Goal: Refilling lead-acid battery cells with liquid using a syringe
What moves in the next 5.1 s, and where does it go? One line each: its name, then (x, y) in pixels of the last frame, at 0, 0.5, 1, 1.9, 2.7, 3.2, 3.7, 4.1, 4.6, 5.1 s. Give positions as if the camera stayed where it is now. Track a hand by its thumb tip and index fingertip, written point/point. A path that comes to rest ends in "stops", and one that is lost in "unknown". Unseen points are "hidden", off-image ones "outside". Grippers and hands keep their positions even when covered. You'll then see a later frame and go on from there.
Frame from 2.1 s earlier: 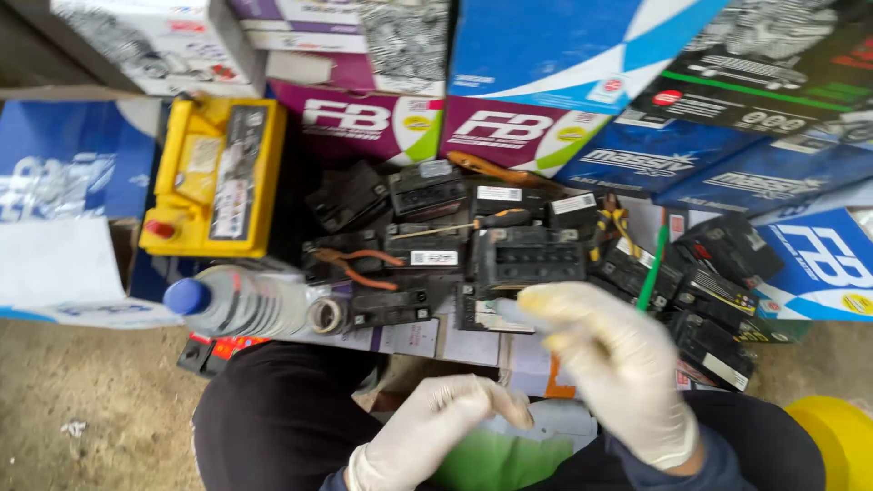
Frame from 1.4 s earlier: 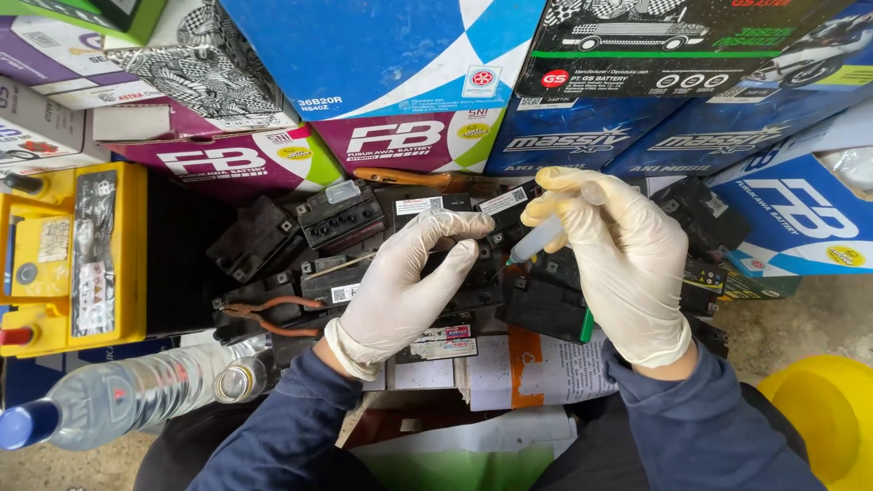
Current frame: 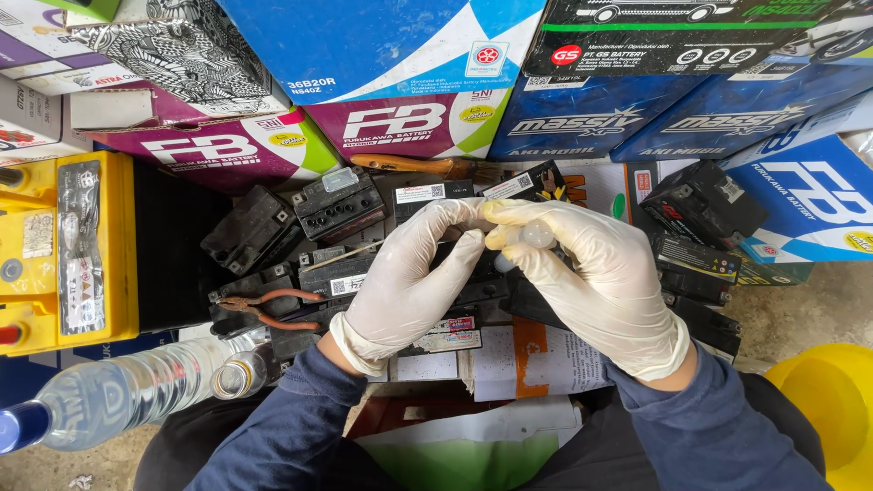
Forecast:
clear plastic syringe with needle: (524, 244) (521, 229) (500, 239) (506, 220) (501, 218) (511, 217) stops
left hand: (476, 239)/(488, 219) (476, 238)/(490, 221) (469, 246)/(490, 222) (506, 254)/(514, 223) (504, 258)/(510, 224) (506, 259)/(520, 233) stops
right hand: (509, 246)/(496, 220) (509, 218)/(497, 188) (491, 245)/(472, 232) (507, 214)/(487, 199) (503, 203)/(489, 190) (505, 200)/(499, 192) (498, 206)/(500, 196) (498, 208)/(501, 192) (498, 207)/(501, 195) (505, 206)/(502, 197)

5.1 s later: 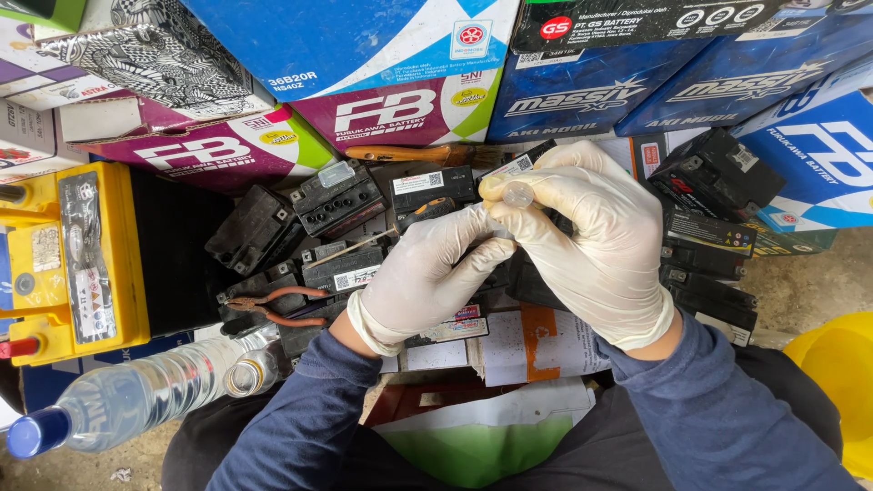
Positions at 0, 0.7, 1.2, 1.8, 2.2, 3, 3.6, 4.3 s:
clear plastic syringe with needle: (509, 210) (602, 254) (432, 416) (335, 441) (325, 437) (319, 406) (285, 453) (587, 223)
left hand: (507, 249)/(520, 226) (418, 400)/(458, 396) (354, 426)/(385, 389) (289, 415)/(315, 405) (279, 411)/(308, 402) (279, 397)/(312, 378) (261, 413)/(311, 401) (438, 243)/(472, 252)
right hand: (499, 195)/(497, 186) (676, 229)/(670, 203) (495, 406)/(502, 385) (345, 487)/(348, 413) (351, 469)/(336, 416) (348, 417)/(334, 396) (294, 485)/(272, 458) (589, 215)/(589, 155)

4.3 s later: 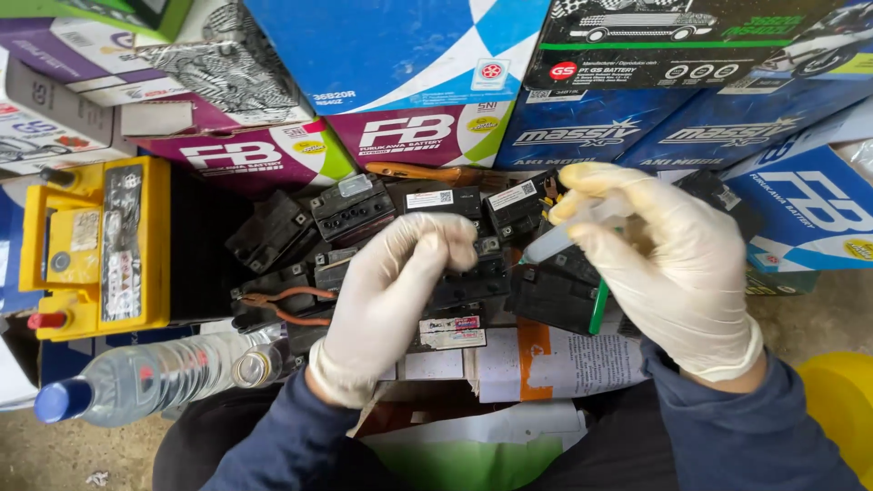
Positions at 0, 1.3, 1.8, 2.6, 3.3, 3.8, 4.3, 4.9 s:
clear plastic syringe with needle: (570, 232) (508, 250) (507, 231) (511, 219) (505, 212) stops
left hand: (440, 241)/(469, 253) (507, 272)/(513, 247) (505, 263)/(517, 236) (515, 247)/(518, 245) (513, 245)/(517, 229) (513, 246)/(518, 238) (515, 248)/(523, 240) (487, 211)/(492, 248)
right hand: (572, 226)/(573, 174) (506, 253)/(486, 208) (511, 225)/(490, 197) (516, 204)/(501, 195) (509, 190)/(496, 180) (509, 186)/(501, 176) (518, 178)/(506, 172) (505, 185)/(501, 177)

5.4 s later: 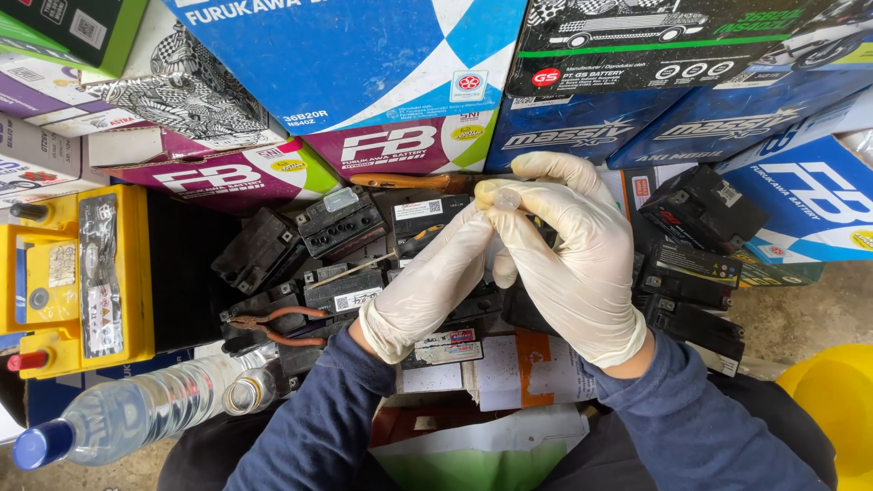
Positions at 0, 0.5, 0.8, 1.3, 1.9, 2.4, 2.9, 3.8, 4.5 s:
clear plastic syringe with needle: (498, 226) (512, 218) (525, 215) (542, 218) (444, 190) outside outside (315, 479) (299, 471)
left hand: (491, 214)/(518, 238) (498, 218)/(517, 263) (504, 228)/(545, 254) (516, 234)/(557, 258) (450, 221)/(497, 224) outside/(439, 462) outside (274, 440)/(308, 412) (266, 440)/(294, 415)
right hand: (500, 200)/(490, 188) (518, 183)/(509, 170) (541, 170)/(527, 158) (555, 174)/(544, 159) (629, 228)/(634, 124) (431, 367)/(396, 373) outside/(305, 483) outside/(306, 435) outside/(297, 434)

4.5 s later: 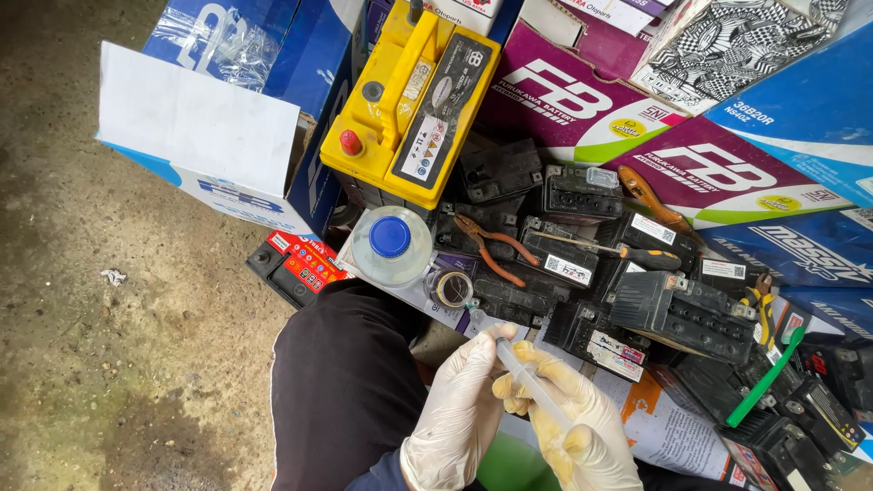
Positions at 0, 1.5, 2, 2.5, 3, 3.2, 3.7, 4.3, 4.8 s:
clear plastic syringe with needle: (532, 385) (614, 382) outside outside (858, 326) (854, 322) (857, 321) (845, 316) (855, 304)
left hand: (486, 338)/(516, 332) (603, 370)/(614, 404) (814, 324)/(818, 331) (811, 287)/(810, 287) (828, 318)/(824, 298) (843, 315)/(833, 310) (841, 317)/(850, 307) (828, 310)/(833, 305) (838, 282)/(842, 317)
right hand: (586, 438)/(515, 350) (631, 427)/(627, 399) outside outside outside/(871, 288) outside/(862, 285) outside/(858, 281) (868, 318)/(862, 275) outside/(857, 271)

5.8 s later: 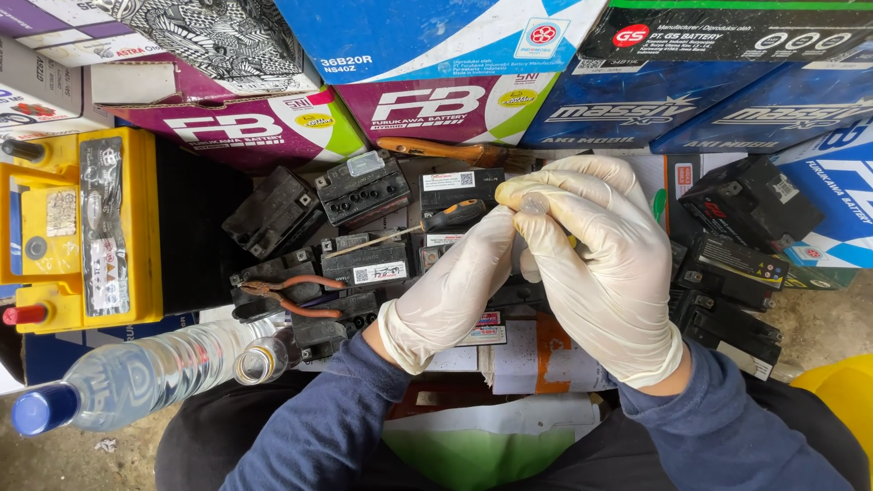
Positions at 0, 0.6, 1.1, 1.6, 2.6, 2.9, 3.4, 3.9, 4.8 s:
clear plastic syringe with needle: (525, 229) (530, 228) (526, 230) (532, 236) (529, 234) (532, 236) (538, 236) (547, 248) hidden
left hand: (515, 215)/(539, 253) (512, 218)/(526, 264) (515, 215)/(554, 211) (517, 222)/(555, 191) (518, 228)/(545, 237) (519, 211)/(538, 249) (522, 213)/(562, 220) (543, 228)/(571, 257) (575, 426)/(615, 423)
right hand: (526, 198)/(511, 191) (528, 196)/(517, 188) (532, 199)/(509, 186) (536, 208)/(514, 193) (536, 213)/(508, 202) (537, 217)/(507, 206) (539, 223)/(517, 202) (539, 227)/(531, 211) (683, 479)/(704, 303)

